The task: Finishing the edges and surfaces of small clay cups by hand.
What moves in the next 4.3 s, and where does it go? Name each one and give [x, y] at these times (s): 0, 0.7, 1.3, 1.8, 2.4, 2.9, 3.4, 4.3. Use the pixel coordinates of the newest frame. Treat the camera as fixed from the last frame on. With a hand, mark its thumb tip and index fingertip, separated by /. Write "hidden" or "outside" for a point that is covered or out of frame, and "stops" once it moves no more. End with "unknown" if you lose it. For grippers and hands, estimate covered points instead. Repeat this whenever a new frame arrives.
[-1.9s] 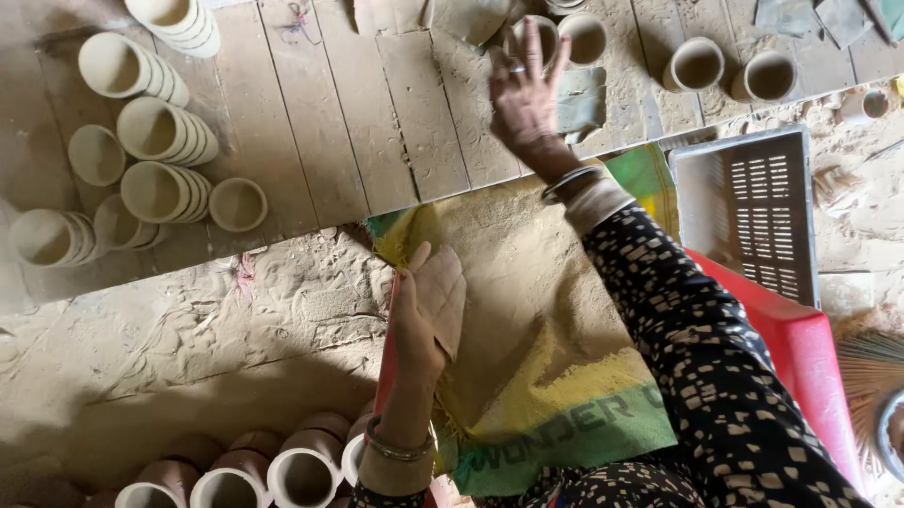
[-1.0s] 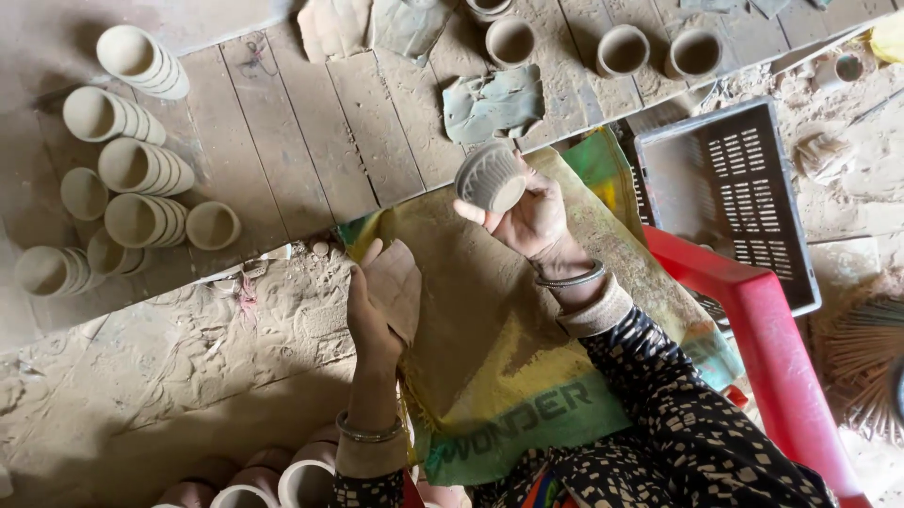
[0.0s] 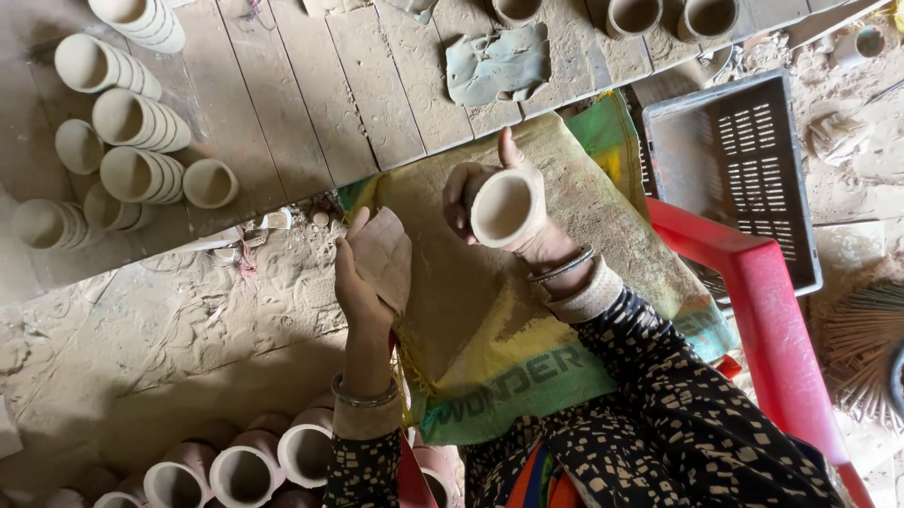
small ribbed clay cup: [507, 207] [490, 254] hidden hidden hidden hidden [490, 269] hidden
left hand: [337, 239]/[365, 209] [509, 339]/[514, 252] [502, 216]/[501, 183] [557, 257]/[563, 221] [518, 218]/[510, 181] [485, 192]/[484, 159] [479, 188]/[485, 168] [485, 191]/[502, 167]
right hand: [513, 128]/[461, 201] [471, 204]/[439, 240] [519, 221]/[516, 216] [528, 227]/[523, 233] [517, 231]/[514, 228] [512, 230]/[501, 217] [499, 245]/[492, 232] [542, 227]/[538, 209]

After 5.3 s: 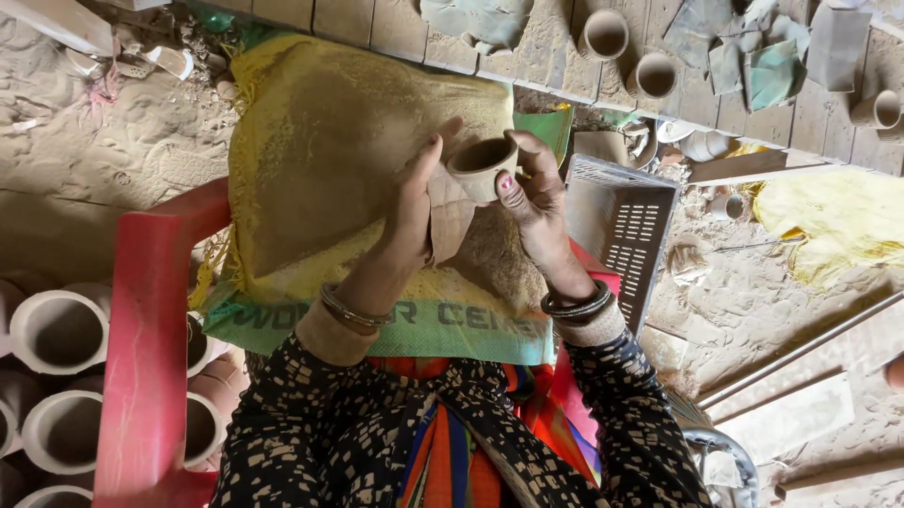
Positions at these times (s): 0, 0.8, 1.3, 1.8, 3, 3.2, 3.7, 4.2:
small ribbed clay cup: [483, 169] [479, 175] [499, 189] [472, 178] [484, 174] [489, 168] [458, 200] [465, 195]
piece of sandpaper: [446, 214] [433, 132] [452, 168] [424, 135] [444, 179] [446, 168] [451, 146] [409, 157]
left hand: [431, 137]/[459, 120] [431, 154]/[445, 119] [496, 221]/[488, 172] [415, 161]/[424, 115] [436, 174]/[453, 123] [481, 200]/[450, 133] [423, 117]/[438, 82] [371, 107]/[384, 70]
right hand: [502, 179]/[510, 135] [484, 211]/[481, 192] [491, 204]/[480, 187] [478, 215]/[475, 190] [508, 198]/[498, 171] [489, 203]/[485, 194] [471, 224]/[470, 222] [489, 214]/[479, 204]

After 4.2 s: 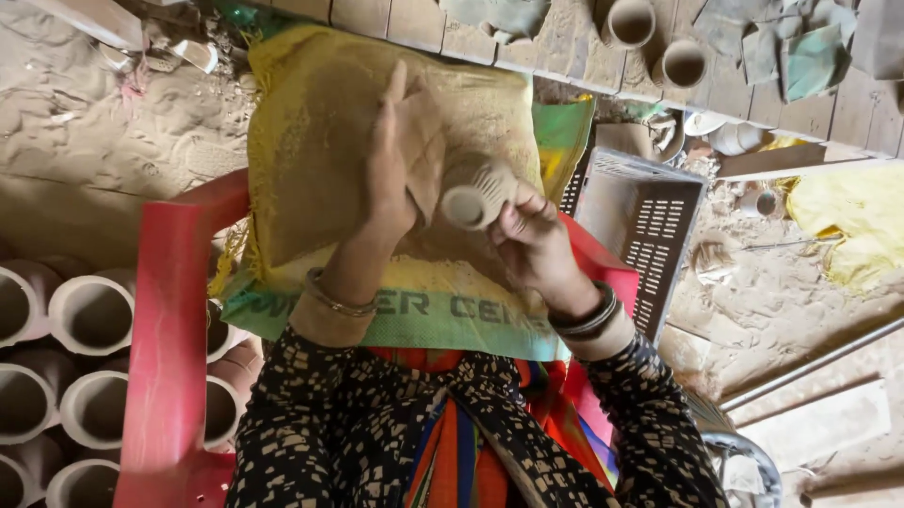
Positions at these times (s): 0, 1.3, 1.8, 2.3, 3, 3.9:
small ribbed clay cup: [477, 192] [519, 167] [502, 163] [511, 163] [512, 159] [519, 175]
piece of sandpaper: [421, 152] hidden hidden [454, 142] [447, 167] hidden
left hand: [384, 102]/[397, 64] [510, 178]/[497, 112] [477, 212]/[476, 151] [499, 173]/[487, 137] [415, 158]/[448, 113] [504, 203]/[495, 137]
right hand: [501, 211]/[491, 201] [514, 187]/[518, 184] [536, 170]/[509, 150] [518, 178]/[512, 174] [546, 184]/[519, 144] [501, 215]/[503, 193]

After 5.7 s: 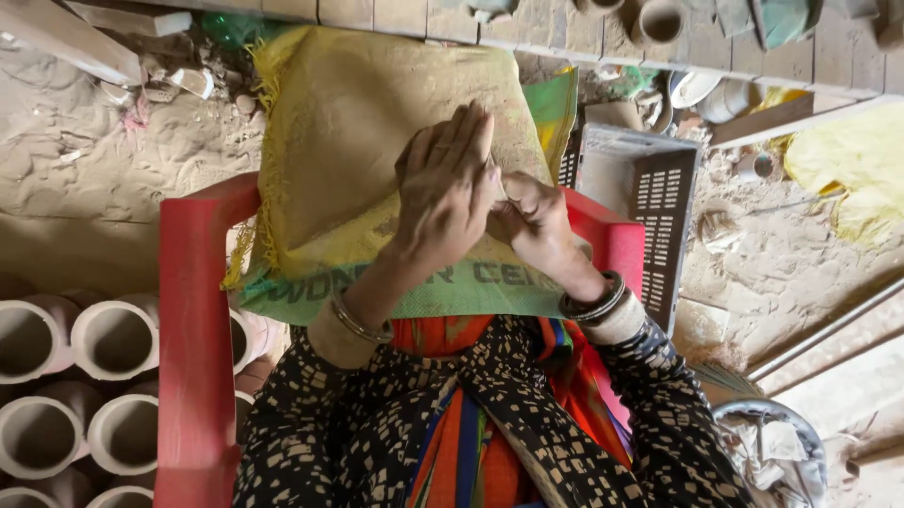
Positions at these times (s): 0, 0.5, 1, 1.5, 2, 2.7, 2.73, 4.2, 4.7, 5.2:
small ribbed clay cup: [496, 183] [484, 189] [473, 194] [499, 178] [494, 174] hidden hidden hidden [450, 207] [481, 195]
piece of sandpaper: [449, 146] [449, 160] [448, 173] hidden hidden [429, 168] [429, 163] hidden [435, 171] [443, 223]
left hand: [496, 171]/[487, 116] [510, 209]/[495, 155] [424, 143]/[468, 129] [475, 191]/[465, 134] [484, 200]/[472, 141] [495, 227]/[489, 158] [496, 217]/[490, 149] [488, 199]/[479, 141] [412, 141]/[471, 128] [436, 167]/[473, 171]
right hand: [497, 198]/[485, 181] [497, 208]/[487, 184] [480, 238]/[475, 213] [489, 215]/[488, 194] [489, 213]/[481, 200] [484, 228]/[481, 213] [486, 230]/[482, 221] [481, 215]/[480, 205] [467, 231]/[466, 190] [474, 227]/[496, 164]

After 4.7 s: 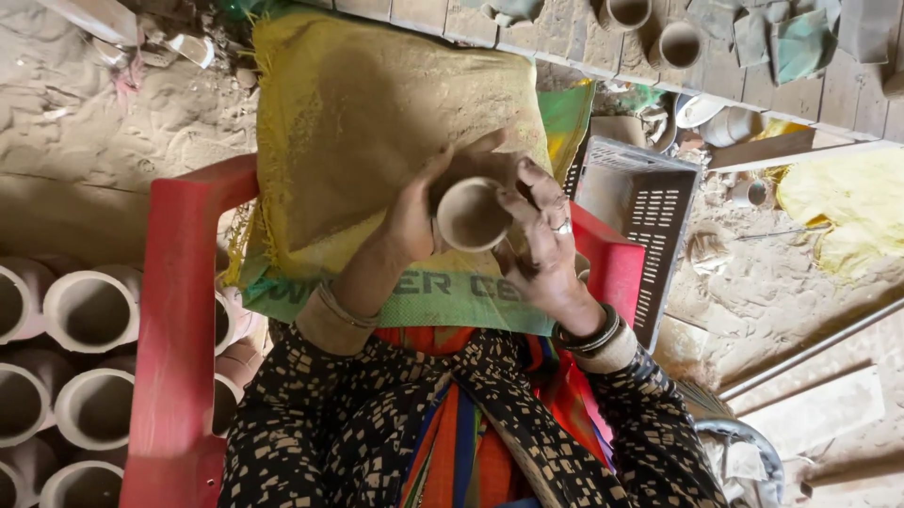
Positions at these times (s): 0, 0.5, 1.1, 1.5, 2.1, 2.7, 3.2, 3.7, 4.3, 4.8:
small ribbed clay cup: [475, 213] [507, 204] [590, 203] [569, 219] [550, 195] [547, 219] [571, 187] [558, 208] [561, 189] [564, 207]
piece of sandpaper: [463, 175] [464, 227] [491, 157] [509, 178] [513, 190] [491, 192] hidden hidden [543, 205] hidden
left hand: [445, 142]/[504, 135] [462, 170]/[499, 178] [456, 188]/[486, 153] [552, 243]/[579, 211] [567, 212]/[581, 196] [508, 220]/[542, 211] [583, 208]/[586, 185] [547, 255]/[562, 223] [558, 227]/[574, 212] [548, 225]/[561, 209]
right hand: [488, 238]/[495, 199] [497, 236]/[528, 175] [629, 175]/[560, 180] [595, 177]/[550, 171] [585, 165]/[550, 161] [547, 187]/[539, 172] [597, 168]/[575, 154] [574, 177]/[549, 174] [579, 183]/[565, 169] [586, 178]/[563, 169]

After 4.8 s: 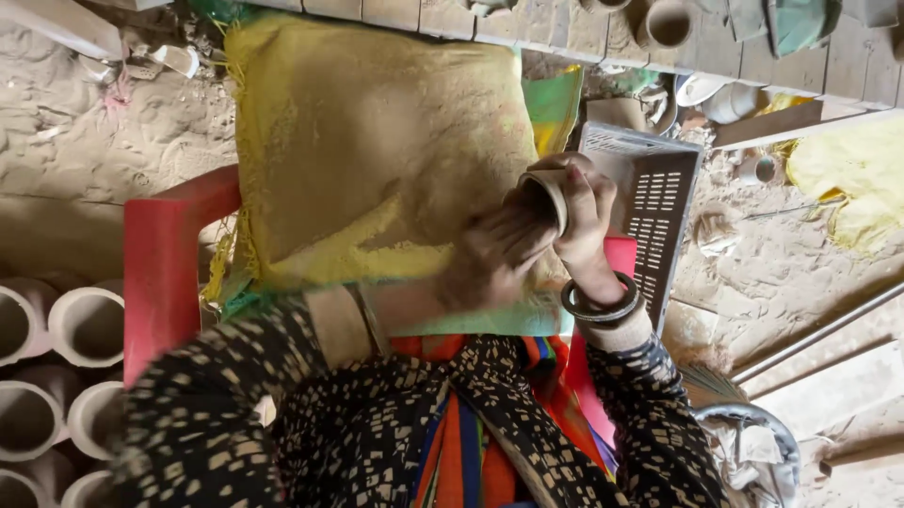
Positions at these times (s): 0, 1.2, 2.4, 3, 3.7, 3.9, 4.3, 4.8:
small ribbed clay cup: [545, 202] [535, 155] [549, 199] [542, 209] [534, 205] [548, 201] [538, 195] [578, 209]
piece of sandpaper: hidden [399, 178] [400, 182] [488, 214] [501, 203] [523, 222] [502, 207] [412, 188]
left hand: [529, 221]/[540, 204] [373, 151]/[401, 133] [369, 161]/[393, 131] [535, 264]/[539, 231] [534, 258]/[549, 225] [533, 244]/[554, 222] [534, 239]/[551, 219] [410, 192]/[423, 150]
right hand: [563, 170]/[541, 162] [568, 150]/[552, 127] [577, 155]/[516, 168] [569, 176]/[514, 178] [554, 182]/[529, 176] [569, 187]/[556, 167] [549, 176]/[537, 166] [602, 161]/[547, 186]

